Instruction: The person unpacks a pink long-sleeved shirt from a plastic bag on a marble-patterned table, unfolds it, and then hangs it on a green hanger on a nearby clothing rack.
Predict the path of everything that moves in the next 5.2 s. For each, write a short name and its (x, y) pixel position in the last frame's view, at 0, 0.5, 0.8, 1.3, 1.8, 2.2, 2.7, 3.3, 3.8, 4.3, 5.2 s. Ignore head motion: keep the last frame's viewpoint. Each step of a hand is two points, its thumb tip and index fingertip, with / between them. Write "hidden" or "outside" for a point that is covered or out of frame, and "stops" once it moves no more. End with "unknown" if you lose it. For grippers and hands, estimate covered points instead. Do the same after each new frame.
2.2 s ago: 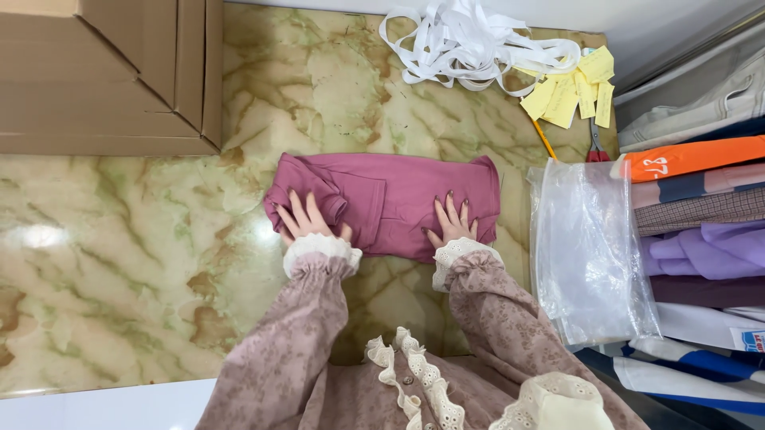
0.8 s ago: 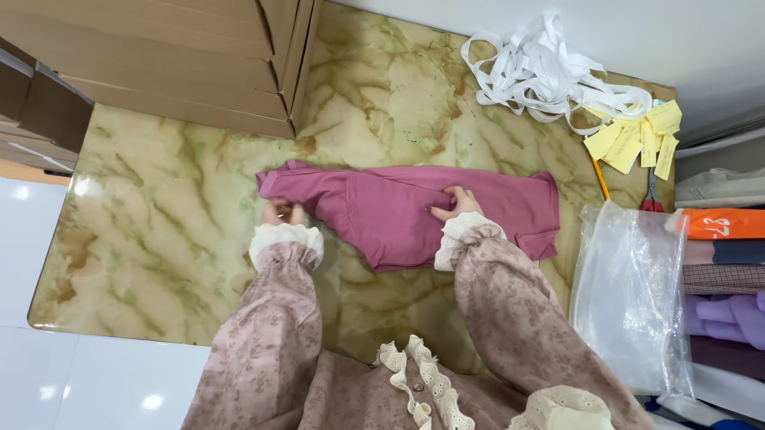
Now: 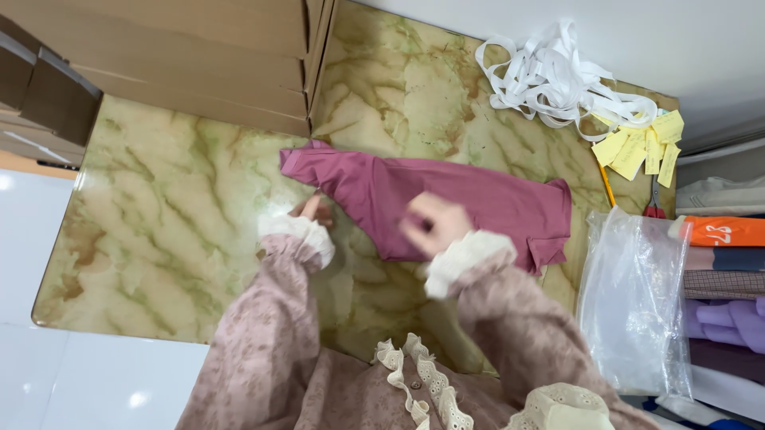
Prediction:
pink T-shirt: (424, 203) (409, 218) (409, 218) (406, 225) (407, 229) (403, 223) (379, 204) (391, 208) (394, 204) (372, 234) (389, 223)
left hand: (319, 200)/(324, 207) (311, 306)/(302, 295) (311, 321)/(305, 313) (303, 338)/(296, 340) (305, 333)/(297, 336) (315, 322)/(293, 319) (295, 312)/(267, 313) (293, 263)/(261, 256) (330, 266)/(311, 232) (276, 273)/(259, 242) (459, 279)/(446, 257)
right hand: (401, 226)/(405, 219) (367, 337)/(358, 322) (374, 344)/(363, 325) (366, 328)/(364, 324) (365, 312)/(364, 313) (371, 266)/(367, 270) (503, 34)/(506, 35) (469, 203)/(489, 186) (479, 239)/(486, 232) (481, 252)/(479, 243) (501, 273)/(510, 263)

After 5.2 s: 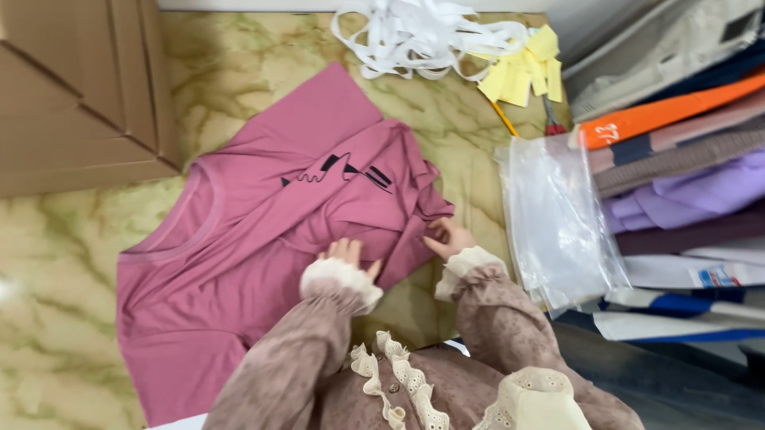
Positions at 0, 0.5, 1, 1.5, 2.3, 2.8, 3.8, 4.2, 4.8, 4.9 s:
pink T-shirt: (293, 233) (297, 233) (291, 238) (315, 240) (309, 232) (305, 233) (275, 246) (275, 263) (366, 322) (375, 341)
left hand: (376, 265)/(355, 248) (430, 285)/(427, 282) (426, 317)/(431, 309) (432, 312)/(438, 309) (301, 271)/(269, 250) (216, 271)/(193, 261) (142, 258)/(127, 258) (176, 276)/(185, 282) (300, 403)/(301, 398) outside/(311, 425)
right hand: (424, 240)/(430, 227) (442, 208)/(444, 204) (407, 189)/(410, 185) (437, 161)/(438, 162) (402, 136)/(406, 129) (375, 110)/(377, 90) (242, 175)/(245, 164) (269, 193)/(275, 184) (389, 315)/(400, 308) (410, 345)/(419, 336)

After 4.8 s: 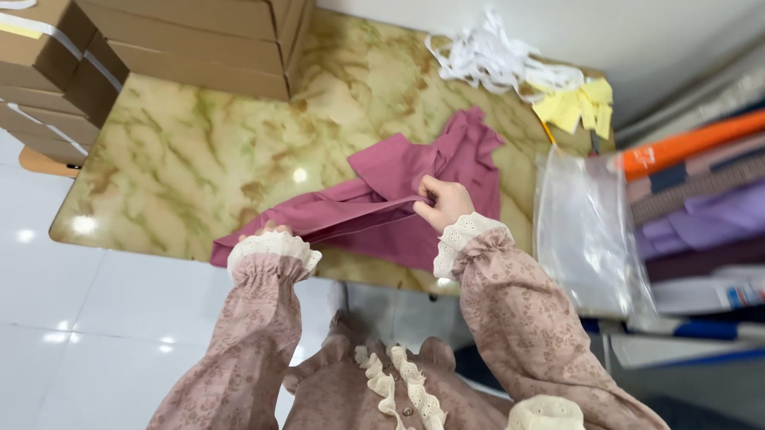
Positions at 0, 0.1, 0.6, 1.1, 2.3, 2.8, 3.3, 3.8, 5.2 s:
pink T-shirt: (394, 209) (398, 220) (434, 330) outside outside outside outside outside outside
left hand: (322, 262)/(323, 263) (323, 282)/(325, 281) (314, 322)/(318, 316) (403, 341)/(394, 341) outside outside (706, 418)/(676, 409) (694, 406)/(667, 396) (738, 421)/(698, 414)
right hand: (414, 207)/(426, 201) (425, 232)/(435, 225) (480, 364)/(492, 369) outside outside outside outside outside outside

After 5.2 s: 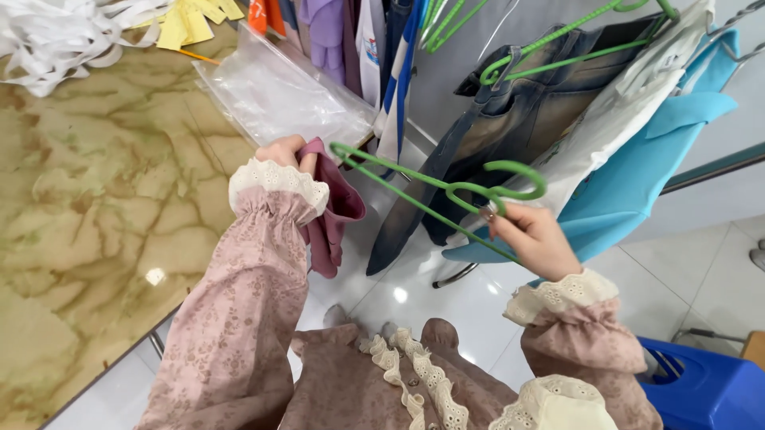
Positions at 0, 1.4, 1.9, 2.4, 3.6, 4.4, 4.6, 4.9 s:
pink T-shirt: (335, 209) (316, 242) (311, 240) (289, 232) (291, 214) (331, 202) (328, 216) (332, 216)
green plastic hanger: (460, 197) (381, 188) (350, 181) (307, 149) (247, 162) (292, 157) (310, 158) (324, 157)
left hand: (316, 147)/(307, 166) (308, 169)/(304, 176) (333, 168)/(314, 171) (275, 154)/(261, 148) (217, 180)/(212, 181) (283, 172)/(277, 176) (291, 172)/(284, 175) (261, 192)/(254, 171)
right hand: (488, 220)/(485, 236) (402, 193)/(431, 216) (363, 179)/(377, 203) (451, 125)/(436, 112) (382, 143)/(383, 151) (374, 150)/(374, 135) (374, 167)/(377, 167) (391, 164)/(403, 173)

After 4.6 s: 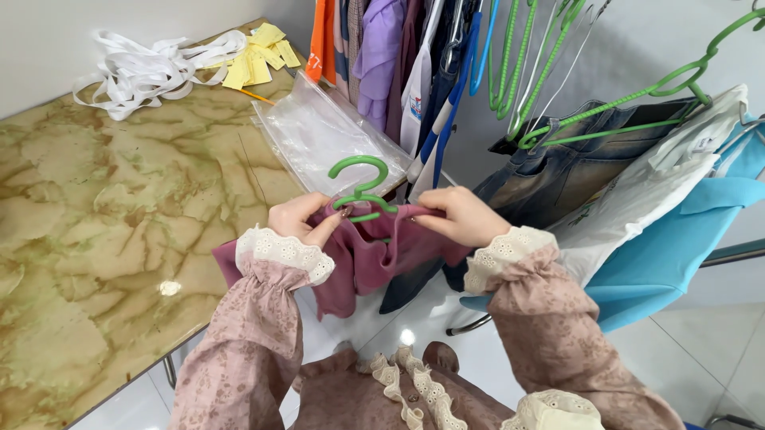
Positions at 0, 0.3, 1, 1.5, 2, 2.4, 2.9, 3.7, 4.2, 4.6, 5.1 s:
pink T-shirt: (371, 257) (375, 258) (372, 246) (380, 234) (340, 189) (354, 236) (354, 227) (467, 252) (480, 246) (481, 247) (513, 232)
green plastic hanger: (362, 203) (376, 204) (422, 187) (411, 177) (375, 172) (361, 186) (343, 185) (549, 123) (604, 59) (622, 28) (640, 29)
dark blue jeans on a green hanger: (556, 177) (556, 177) (556, 177) (556, 177) (556, 177) (556, 177) (520, 229) (599, 234) (604, 234) (602, 229) (605, 226)
left hand: (342, 213)/(335, 215) (313, 229)/(309, 209) (242, 245)/(237, 242) (289, 209)/(263, 189) (395, 221)/(374, 230) (358, 236)/(347, 238) (337, 232)/(314, 256) (516, 172)/(496, 172) (535, 124)/(524, 124) (569, 87)/(559, 90) (607, 75)/(598, 80)
right hand: (418, 216)/(420, 216) (434, 215)/(444, 224) (475, 210)/(483, 222) (454, 219)/(457, 231) (379, 258)/(374, 237) (545, 158)/(542, 140) (551, 140)/(568, 136) (605, 187)/(622, 183) (616, 189)/(631, 188) stops

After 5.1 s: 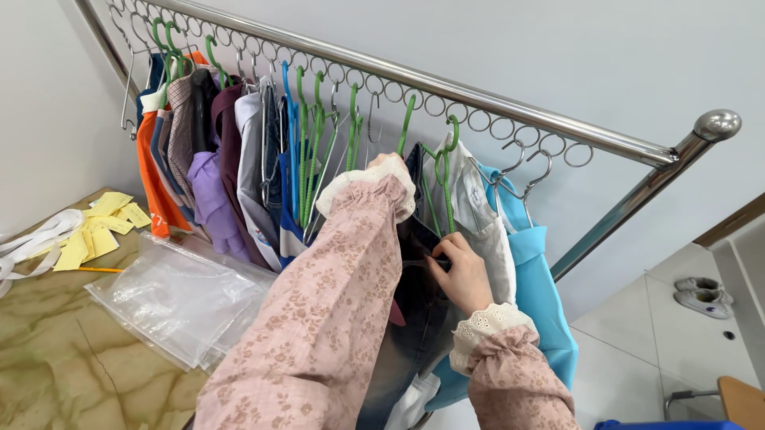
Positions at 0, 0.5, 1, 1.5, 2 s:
pink T-shirt: (397, 313) (398, 305) (376, 284) (352, 263) (352, 263)
green plastic hanger: (404, 134) (403, 150) stops
dark blue jeans on a green hanger: (418, 305) (416, 310) (398, 339) (363, 379) outside
left hand: (399, 169)/(396, 174) (395, 183)/(392, 186) (385, 236)/(363, 218) (328, 284)/(315, 276) (203, 371)/(194, 371)
right hand: (429, 258)/(437, 257) (426, 263)/(434, 260) (412, 269)/(416, 262) (367, 290)/(373, 271) (261, 326)/(248, 308)

